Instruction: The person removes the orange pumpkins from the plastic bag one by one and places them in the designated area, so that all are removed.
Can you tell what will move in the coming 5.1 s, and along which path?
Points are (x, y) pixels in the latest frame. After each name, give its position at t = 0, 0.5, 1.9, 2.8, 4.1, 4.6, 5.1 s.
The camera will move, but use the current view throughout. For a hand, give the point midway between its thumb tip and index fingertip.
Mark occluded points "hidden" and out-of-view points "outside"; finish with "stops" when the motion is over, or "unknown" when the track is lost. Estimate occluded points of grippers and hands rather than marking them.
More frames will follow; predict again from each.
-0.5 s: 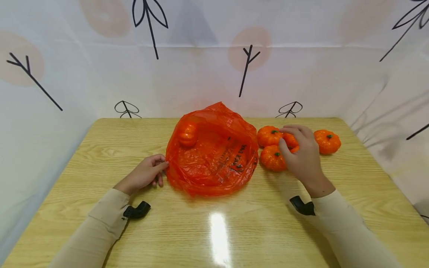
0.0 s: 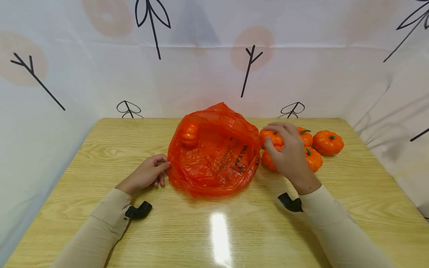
small orange pumpkin with green stem: (190, 134) (190, 134) (190, 134) (190, 135) (205, 148) (221, 155) (238, 162)
right hand: (272, 134) (254, 131) (199, 131) (196, 134) (211, 149) (228, 158) (248, 162)

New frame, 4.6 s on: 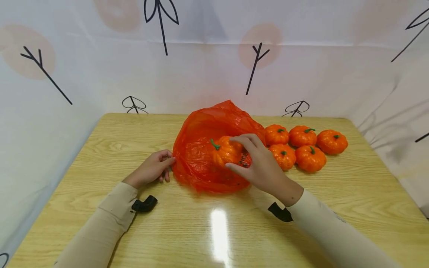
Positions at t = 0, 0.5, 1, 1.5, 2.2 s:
small orange pumpkin with green stem: (227, 152) (243, 159) (259, 167) (274, 177) hidden
right hand: (233, 154) (252, 159) (270, 168) (285, 179) unknown

